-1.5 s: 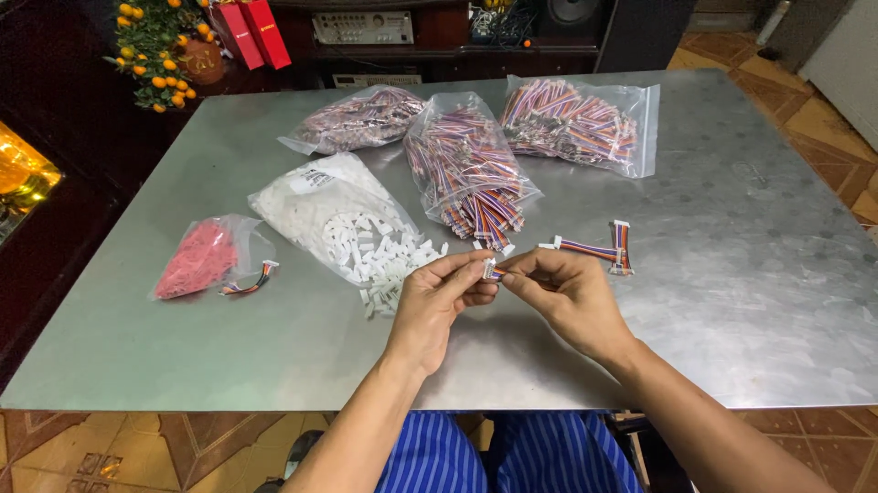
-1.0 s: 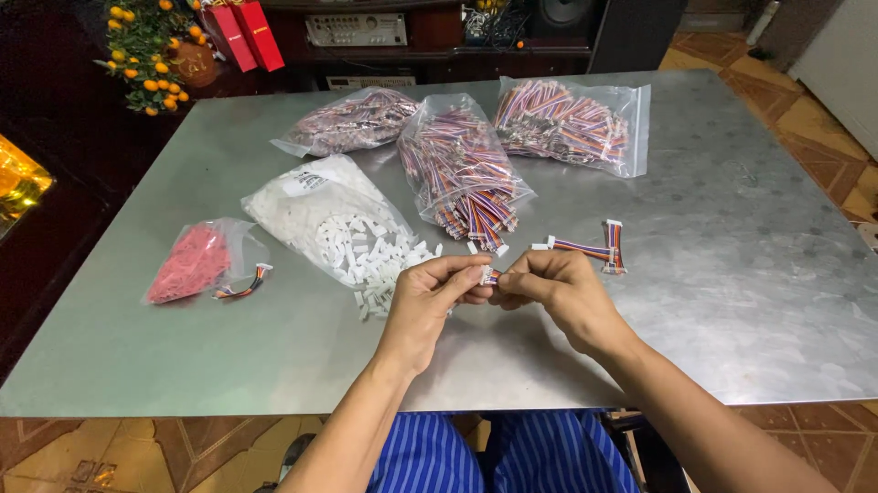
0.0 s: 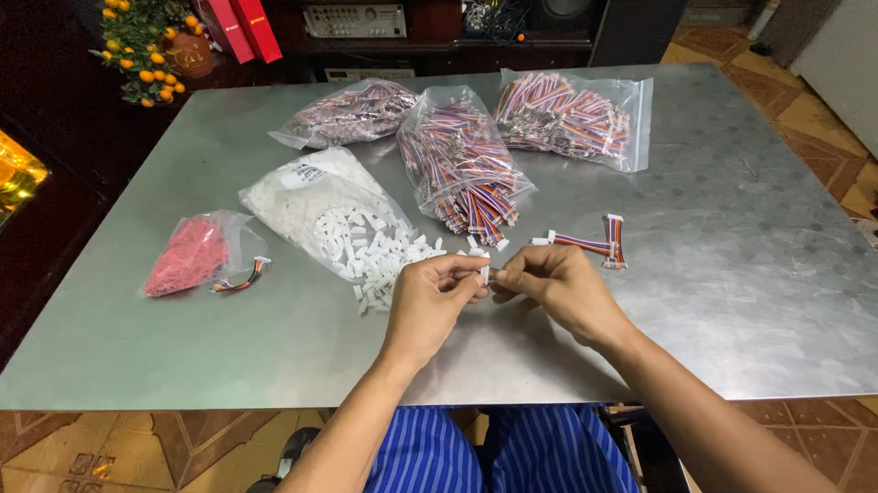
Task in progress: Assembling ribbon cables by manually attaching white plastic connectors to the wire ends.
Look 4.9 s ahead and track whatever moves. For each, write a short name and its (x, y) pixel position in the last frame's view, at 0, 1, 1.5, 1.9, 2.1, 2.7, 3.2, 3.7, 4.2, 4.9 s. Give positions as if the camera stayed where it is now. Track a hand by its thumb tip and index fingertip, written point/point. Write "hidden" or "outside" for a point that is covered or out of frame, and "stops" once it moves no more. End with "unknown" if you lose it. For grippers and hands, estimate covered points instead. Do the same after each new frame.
multicolored ribbon cable: (501, 278) (499, 275) (500, 288) (494, 284) (495, 284) (491, 280) (484, 275) (486, 276) (523, 265) (636, 255)
white plastic connector: (484, 274) (482, 266) (481, 268) (481, 266) (481, 266) (477, 262) (473, 259) (488, 253) (501, 248) (604, 237)
left hand: (481, 280)/(487, 263) (475, 261)/(483, 266) (484, 260)/(491, 273) (487, 260)/(491, 281) (480, 256)/(488, 280) (477, 260)/(484, 277) (466, 252)/(470, 279) (474, 258)/(478, 285) (475, 263)/(477, 275) (463, 267)/(462, 266)
right hand: (496, 277)/(498, 286) (484, 284)/(489, 286) (487, 272)/(484, 280) (488, 272)/(486, 283) (482, 272)/(481, 280) (486, 270)/(481, 279) (475, 281)/(479, 288) (478, 275)/(476, 286) (508, 266)/(509, 273) (471, 223)/(483, 206)

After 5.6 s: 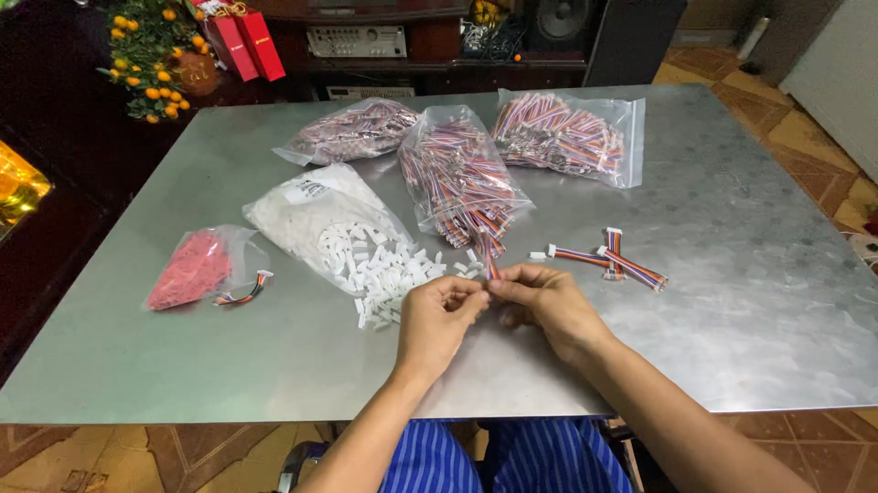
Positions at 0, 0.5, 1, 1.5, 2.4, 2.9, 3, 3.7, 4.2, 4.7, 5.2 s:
multicolored ribbon cable: (490, 264) (456, 295) (444, 283) (493, 274) (475, 282) (459, 266) (465, 266) (502, 287) (501, 317) (504, 332) (495, 302)
left hand: (485, 296)/(485, 292) (439, 281)/(442, 275) (414, 283)/(429, 283) (431, 269)/(436, 256) (475, 312)/(478, 309) (456, 295)/(461, 294) (464, 296)/(468, 294) (502, 323)/(504, 319) (498, 302)/(489, 295) (499, 301)/(495, 306) (491, 288)/(487, 294)
right hand: (487, 286)/(487, 282) (502, 279)/(497, 259) (445, 297)/(459, 287) (491, 275)/(488, 284) (489, 265)/(492, 256) (571, 252)/(568, 246) (569, 269)/(566, 261) (492, 310)/(495, 307) (484, 311)/(490, 315) (480, 324)/(490, 333) (488, 299)/(490, 309)

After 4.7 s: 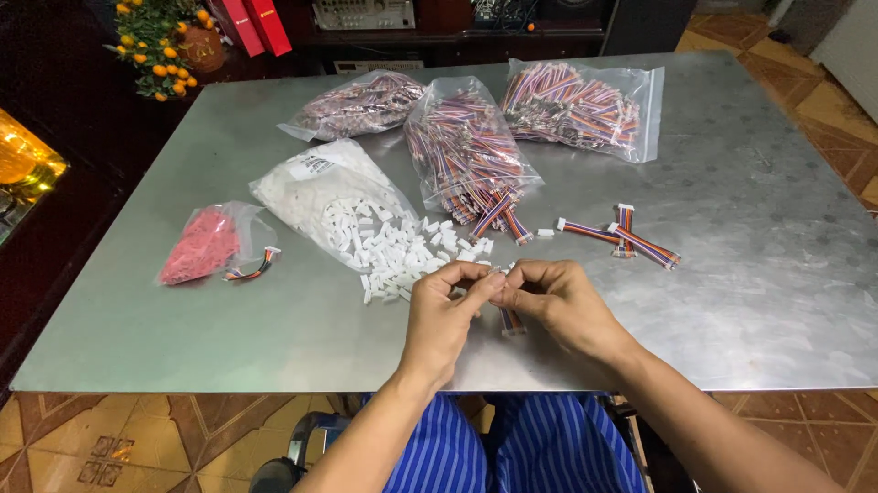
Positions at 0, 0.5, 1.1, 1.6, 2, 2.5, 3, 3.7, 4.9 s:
multicolored ribbon cable: (508, 307) (500, 276) (539, 252) (515, 267) (514, 267) (503, 273) (505, 276) (511, 283) (503, 280)
left hand: (503, 276)/(499, 281) (495, 262)/(491, 269) (486, 288)/(486, 292) (482, 271)/(492, 263) (484, 270)/(486, 260) (480, 265)/(488, 252) (485, 267)/(493, 255) (491, 287)/(500, 268) (488, 280)/(496, 267)
right hand: (484, 299)/(494, 307) (492, 274)/(494, 283) (523, 250)/(526, 258) (505, 264)/(508, 271) (508, 267)/(511, 276) (503, 276)/(502, 281) (506, 278)/(507, 284) (509, 284)/(512, 292) (497, 288)/(501, 294)

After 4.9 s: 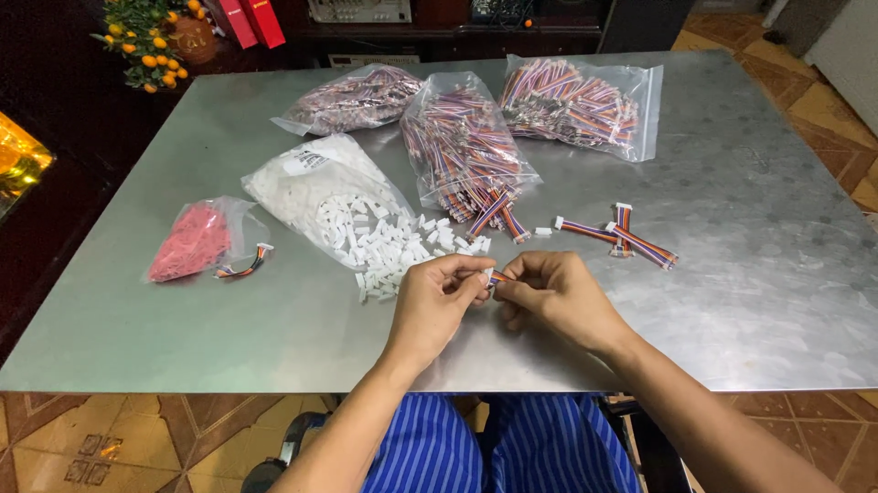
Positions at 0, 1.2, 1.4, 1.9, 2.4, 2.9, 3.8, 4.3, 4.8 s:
multicolored ribbon cable: (502, 279) (493, 276) (494, 276) (499, 275) (634, 246) stops
multicolored ribbon cable: (513, 225) (513, 225) (513, 225) (513, 225) (509, 220) (522, 240) (503, 248) (518, 276) (501, 303)
white plastic connector: (488, 277) (486, 269) (487, 268) (492, 268) (547, 251) (599, 235) stops
left hand: (486, 279)/(494, 265) (481, 260)/(486, 282) (480, 259)/(484, 283) (484, 261)/(486, 285) (476, 266)/(476, 254) (514, 283)/(495, 259) (496, 281)/(500, 280) (506, 297)/(511, 300) (500, 277)/(497, 272)
right hand: (495, 287)/(499, 293) (488, 281)/(489, 288) (489, 278)/(490, 290) (493, 278)/(493, 291) (520, 233)/(529, 214) (510, 252)/(516, 255) (487, 276)/(490, 268) (505, 260)/(509, 263) (478, 292)/(488, 302)

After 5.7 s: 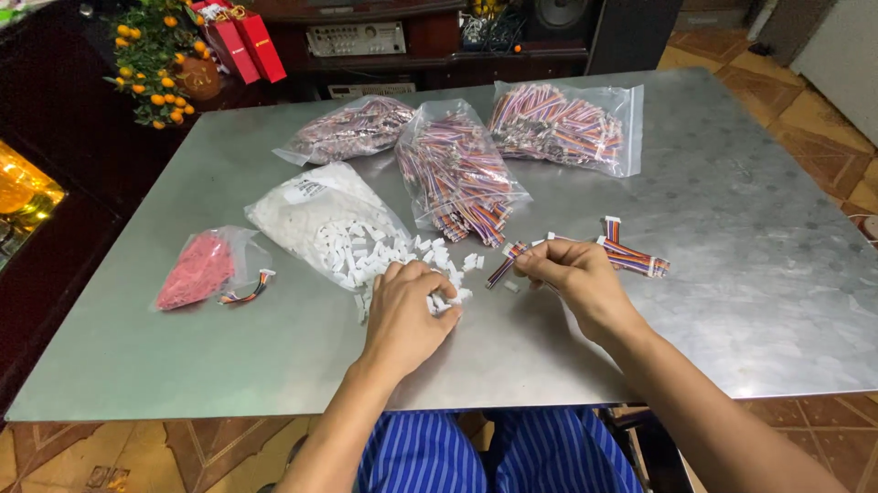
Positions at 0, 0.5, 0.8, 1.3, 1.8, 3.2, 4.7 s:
multicolored ribbon cable: (530, 260) (518, 273) (507, 272) (496, 279) (488, 284) (495, 287) (494, 290)
white plastic connector: hidden (446, 310) (462, 280) (464, 272) (473, 274) (479, 284) (478, 285)
left hand: (455, 314)/(451, 298) (446, 315)/(446, 308) (462, 284)/(465, 275) (470, 277)/(473, 263) (469, 273)/(476, 261) (477, 285)/(483, 270) (473, 278)/(482, 271)
right hand: (517, 262)/(518, 267) (511, 278)/(512, 283) (494, 272)/(496, 281) (491, 280)/(495, 287) (485, 287)/(488, 294) (493, 289)/(496, 301) (489, 298)/(493, 301)

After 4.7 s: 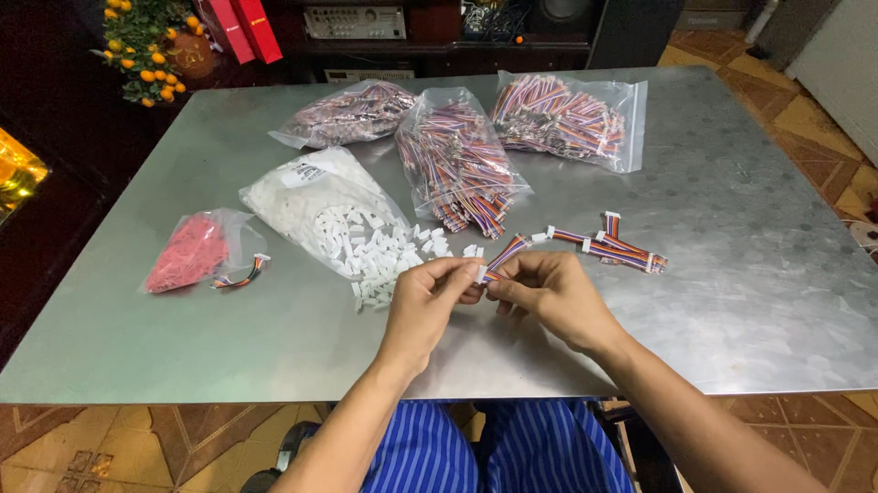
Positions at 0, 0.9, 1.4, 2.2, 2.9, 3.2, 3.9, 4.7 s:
multicolored ribbon cable: (497, 279) (490, 280) (488, 278) (488, 282) (611, 254) stops
multicolored ribbon cable: (506, 253) (506, 253) (506, 253) (506, 253) (502, 255) (517, 231) (503, 249) (495, 296)
white plastic connector: (481, 274) (478, 271) (478, 273) (477, 275) hidden hidden (576, 235) (576, 235)
left hand: (475, 267)/(484, 261) (472, 264)/(475, 289) (476, 263)/(476, 288) (472, 264)/(475, 286) (472, 274)/(473, 270) (478, 279)/(477, 273) (492, 289)/(497, 283) (490, 273)/(486, 273)
right hand: (490, 288)/(493, 291) (480, 286)/(483, 290) (481, 281)/(481, 288) (482, 285)/(486, 297) (517, 256)/(506, 242) (525, 238)/(521, 230) (485, 280)/(484, 273) (471, 296)/(477, 295)

